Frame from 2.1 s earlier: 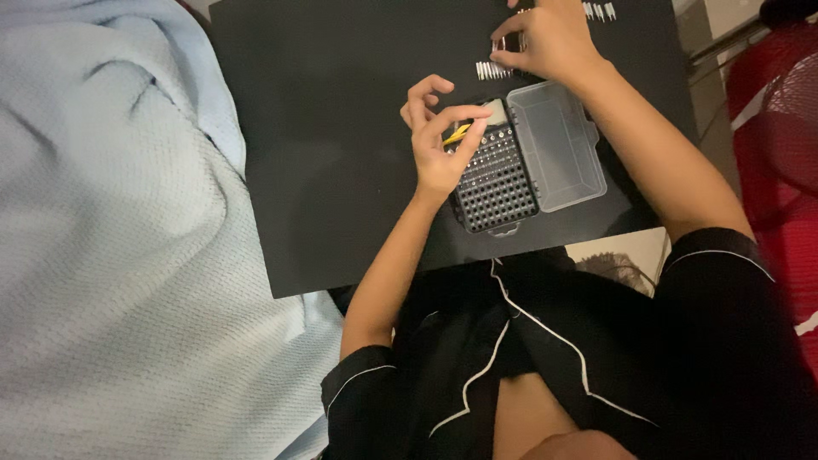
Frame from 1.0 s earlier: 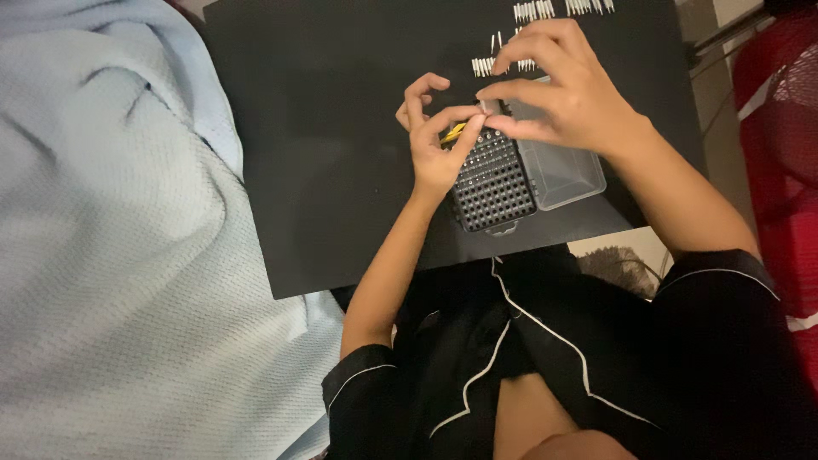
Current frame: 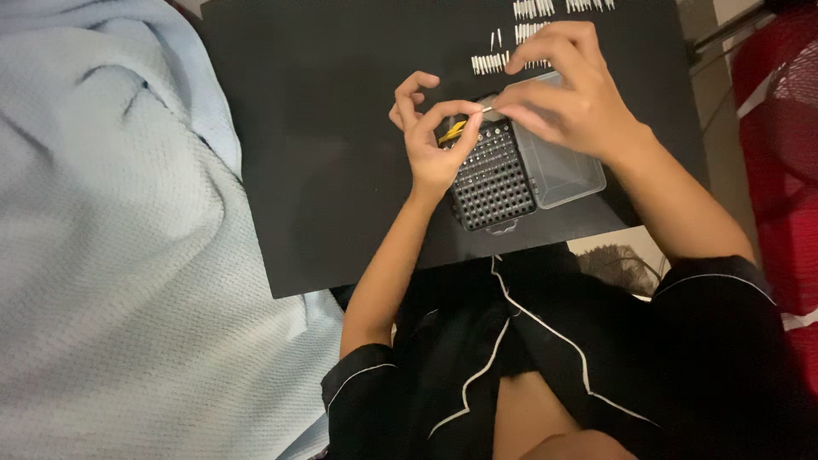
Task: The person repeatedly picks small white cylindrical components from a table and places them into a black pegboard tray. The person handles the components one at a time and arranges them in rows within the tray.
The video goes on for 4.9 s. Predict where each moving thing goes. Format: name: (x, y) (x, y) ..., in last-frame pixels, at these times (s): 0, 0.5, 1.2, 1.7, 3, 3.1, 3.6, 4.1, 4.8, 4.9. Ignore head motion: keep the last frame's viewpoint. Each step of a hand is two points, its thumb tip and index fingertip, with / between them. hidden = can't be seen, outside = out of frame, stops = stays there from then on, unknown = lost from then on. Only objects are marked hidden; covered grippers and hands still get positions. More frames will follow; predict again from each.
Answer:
small silver screwdriver bit: (487, 110) (490, 109) (487, 113) (486, 114) (481, 119) (483, 120) (497, 114) (496, 160) hidden hidden
left hand: (481, 119)/(476, 113) (482, 120)/(477, 116) (482, 122)/(477, 116) (488, 124)/(481, 111) (489, 126)/(480, 119) (490, 127)/(482, 120) (488, 130)/(481, 120) (463, 121)/(469, 113) stops
right hand: (504, 116)/(507, 106) (506, 118)/(509, 104) (494, 117)/(495, 106) (491, 118)/(486, 106) (497, 120)/(500, 108) (497, 119)/(500, 109) (508, 109)/(513, 103) (500, 172)/(509, 156) (496, 178)/(502, 163) (496, 179)/(502, 164)

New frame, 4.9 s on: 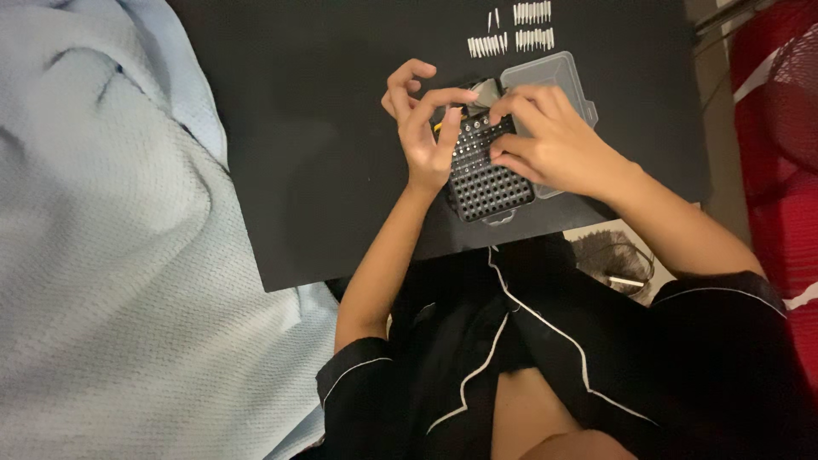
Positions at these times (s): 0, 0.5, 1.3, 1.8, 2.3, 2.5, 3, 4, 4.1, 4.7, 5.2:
small silver screwdriver bit: (489, 20) (489, 20) (487, 30) (485, 35) (489, 95) stops
left hand: (462, 111)/(470, 102) (462, 109)/(470, 103) (466, 109)/(474, 100) (466, 102)/(468, 89) (484, 108)/(481, 91) stops
right hand: (497, 171)/(503, 154) (519, 110)/(520, 98) (492, 26)/(498, 25) (488, 39)/(494, 32) (494, 100)/(492, 86) (490, 105)/(487, 91) (489, 104)/(497, 92) (497, 96)/(498, 86) stops

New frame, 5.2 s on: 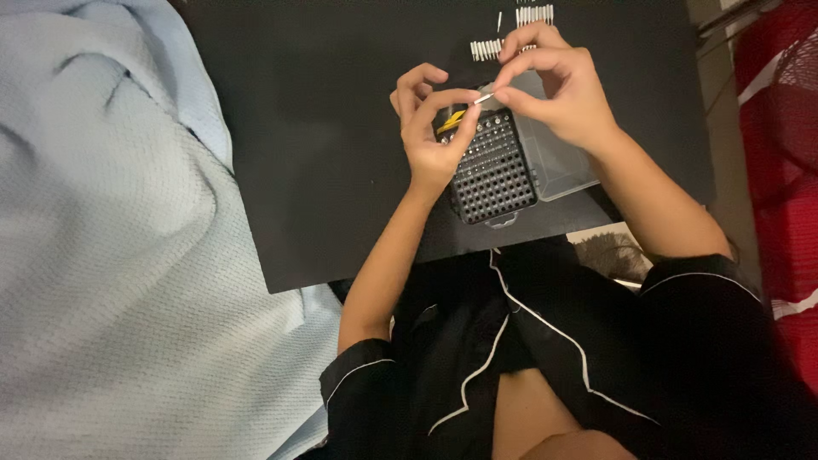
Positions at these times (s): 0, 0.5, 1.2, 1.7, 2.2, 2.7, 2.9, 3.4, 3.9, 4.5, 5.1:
small silver screwdriver bit: (484, 98) (486, 97) (509, 114) (502, 161) hidden hidden hidden hidden hidden hidden hidden
small silver screwdriver bit: (498, 22) (498, 22) (498, 22) (498, 22) (498, 22) (498, 22) (498, 22) (499, 33) (499, 45) (497, 110) (494, 102)
left hand: (479, 109)/(474, 100) (479, 109)/(476, 100) (481, 110)/(476, 104) (480, 113)/(475, 108) (483, 115)/(478, 109) (481, 110)/(476, 104) (480, 109)/(475, 103) (484, 108)/(481, 104) (484, 107)/(479, 95) (492, 118)/(490, 108) (485, 113)/(481, 107)
right hand: (499, 101)/(501, 88) (499, 102)/(501, 89) (522, 111)/(527, 100) (510, 171)/(515, 159) (507, 175)/(512, 163) (522, 122)/(525, 105) (521, 26)/(522, 20) (510, 36)/(516, 28) (509, 59)/(512, 45) (504, 117)/(506, 105) (511, 102)/(513, 90)

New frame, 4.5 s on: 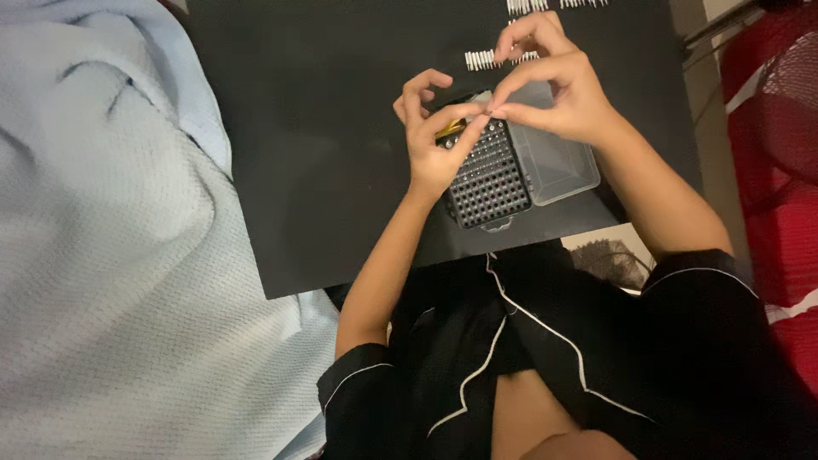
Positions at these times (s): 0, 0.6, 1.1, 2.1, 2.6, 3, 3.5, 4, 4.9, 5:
small silver screwdriver bit: (489, 112) (486, 104) (484, 105) (489, 107) (488, 110) (487, 110) (508, 150) hidden hidden hidden
left hand: (486, 122)/(483, 112) (479, 116)/(474, 110) (476, 116)/(471, 108) (479, 120)/(477, 112) (482, 120)/(475, 112) (481, 121)/(476, 112) (476, 119)/(471, 107) (473, 118)/(470, 107) (471, 115)/(468, 104) (469, 112)/(467, 102)
right hand: (496, 119)/(498, 107) (503, 105)/(504, 94) (501, 112)/(502, 94) (502, 112)/(503, 101) (502, 111)/(503, 101) (500, 112)/(503, 102) (519, 158)/(527, 146) (511, 166)/(522, 149) (515, 178)/(515, 162) (522, 154)/(523, 136)

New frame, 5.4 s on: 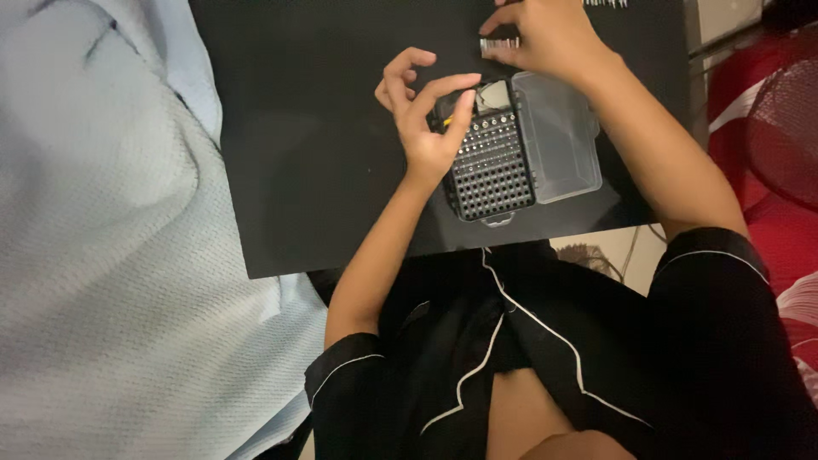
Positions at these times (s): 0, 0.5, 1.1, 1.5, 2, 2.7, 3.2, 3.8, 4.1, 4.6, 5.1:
small silver screwdriver bit: (482, 49) (479, 49) (493, 73) (490, 99) (491, 93) (505, 86) (491, 123) (471, 168) hidden hidden hidden
left hand: (472, 96)/(474, 85) (476, 101)/(479, 90) (482, 93)/(480, 81) (491, 103)/(485, 96) (484, 101)/(482, 95) (491, 106)/(490, 90) (449, 121)/(451, 112) (435, 125)/(438, 113) stops
right hand: (486, 56)/(486, 27) (491, 62)/(495, 40) (509, 96)/(506, 65) (503, 112)/(500, 89) (496, 115)/(502, 99) (512, 95)/(517, 83) (503, 130)/(507, 119) (480, 176)/(488, 167) (470, 185)/(477, 174) (463, 192)/(473, 178) (465, 197)/(468, 180)

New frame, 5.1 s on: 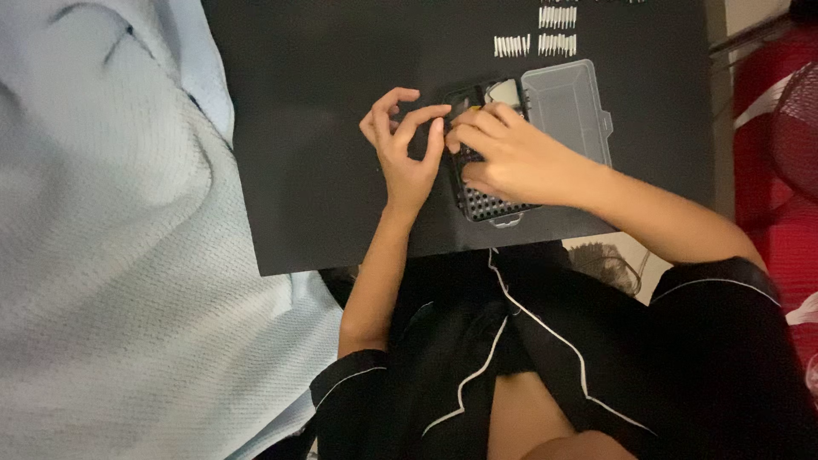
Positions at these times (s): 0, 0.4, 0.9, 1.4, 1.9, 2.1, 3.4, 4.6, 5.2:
small silver screwdriver bit: (496, 46) (496, 46) (496, 46) (495, 43) (511, 46) (518, 62) (523, 73) (534, 45) (532, 54)
left hand: (443, 122)/(448, 113) (438, 119)/(444, 109) (437, 122)/(444, 112) (437, 125)/(443, 113) (458, 96)/(458, 84) (477, 80)/(475, 67) (495, 81)/(491, 77) (502, 61)/(498, 49) (510, 71)/(505, 60)
right hand: (472, 196)/(475, 179) (523, 34)/(525, 13) (506, 66)/(505, 32) (503, 63)/(504, 41) (514, 69)/(518, 43) (519, 81)/(521, 54) (519, 81)/(523, 72) (521, 55)/(530, 31) (527, 57)/(533, 50)

